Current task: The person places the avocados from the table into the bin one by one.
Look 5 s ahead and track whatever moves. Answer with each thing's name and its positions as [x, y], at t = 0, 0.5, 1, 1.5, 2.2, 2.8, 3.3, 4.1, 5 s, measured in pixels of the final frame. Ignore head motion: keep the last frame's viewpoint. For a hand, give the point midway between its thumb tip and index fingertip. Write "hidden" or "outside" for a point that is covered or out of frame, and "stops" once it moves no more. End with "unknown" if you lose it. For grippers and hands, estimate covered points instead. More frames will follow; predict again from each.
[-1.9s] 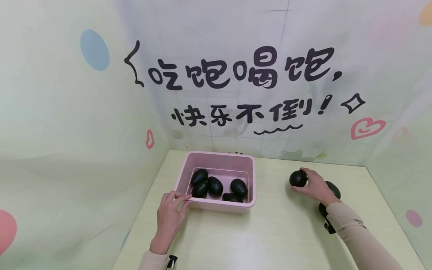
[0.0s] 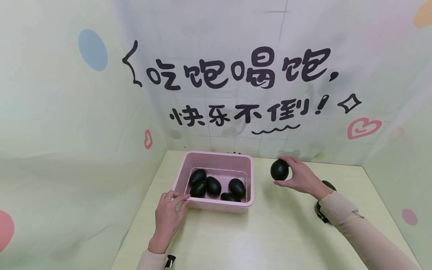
dark oval avocado: [279, 170] [273, 168] [268, 167] [261, 165] [254, 163] [249, 162] [245, 158] [236, 160] [223, 179]
right hand: [271, 170] [265, 168] [259, 167] [252, 165] [246, 164] [240, 162] [236, 160] [226, 162] [224, 163]

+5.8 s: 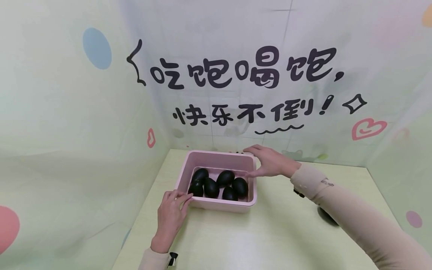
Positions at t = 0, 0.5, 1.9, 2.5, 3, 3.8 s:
right hand: [238, 163] [247, 164] [268, 164] [275, 165] [281, 170] [290, 176]

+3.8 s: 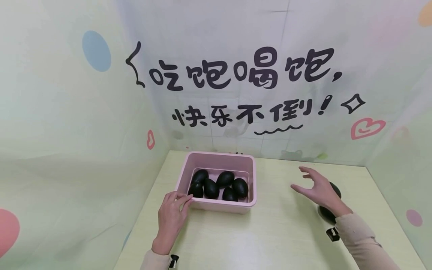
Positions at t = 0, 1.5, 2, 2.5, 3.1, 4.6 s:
plump dark avocado: [327, 214] [327, 214] [327, 214] [330, 210] [330, 209] [320, 196]
right hand: [290, 176] [308, 196] [314, 199] [320, 204] [321, 205] [311, 194]

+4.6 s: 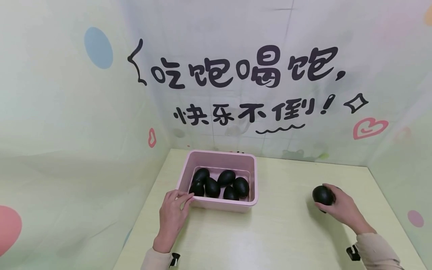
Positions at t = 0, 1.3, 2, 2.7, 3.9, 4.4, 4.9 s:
plump dark avocado: [323, 196] [309, 177] [295, 171] [285, 164] [272, 161] [265, 163] [258, 165]
right hand: [313, 194] [299, 176] [284, 171] [274, 164] [262, 160] [254, 163] [247, 165]

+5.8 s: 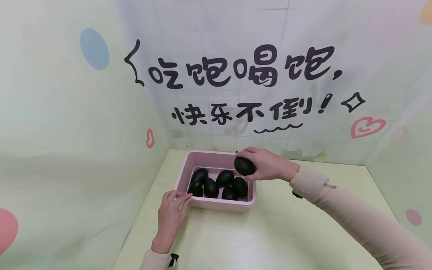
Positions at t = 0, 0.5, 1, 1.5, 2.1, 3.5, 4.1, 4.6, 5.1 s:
plump dark avocado: [245, 166] [241, 167] [240, 166] [240, 194] stops
right hand: [234, 167] [230, 168] [229, 167] [231, 164] [237, 163] [262, 160] [272, 161] [281, 164] [292, 169]

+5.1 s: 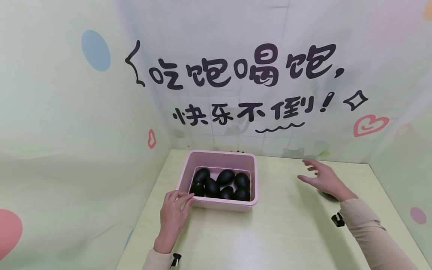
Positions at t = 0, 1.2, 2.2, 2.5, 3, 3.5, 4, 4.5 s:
elongated dark green avocado: [328, 195] [328, 195] [332, 190] [332, 190] [331, 191] [330, 190] [329, 190] [320, 184]
right hand: [294, 168] [317, 181] [326, 188] [327, 188] [326, 188] [325, 189] [324, 189] [314, 185]

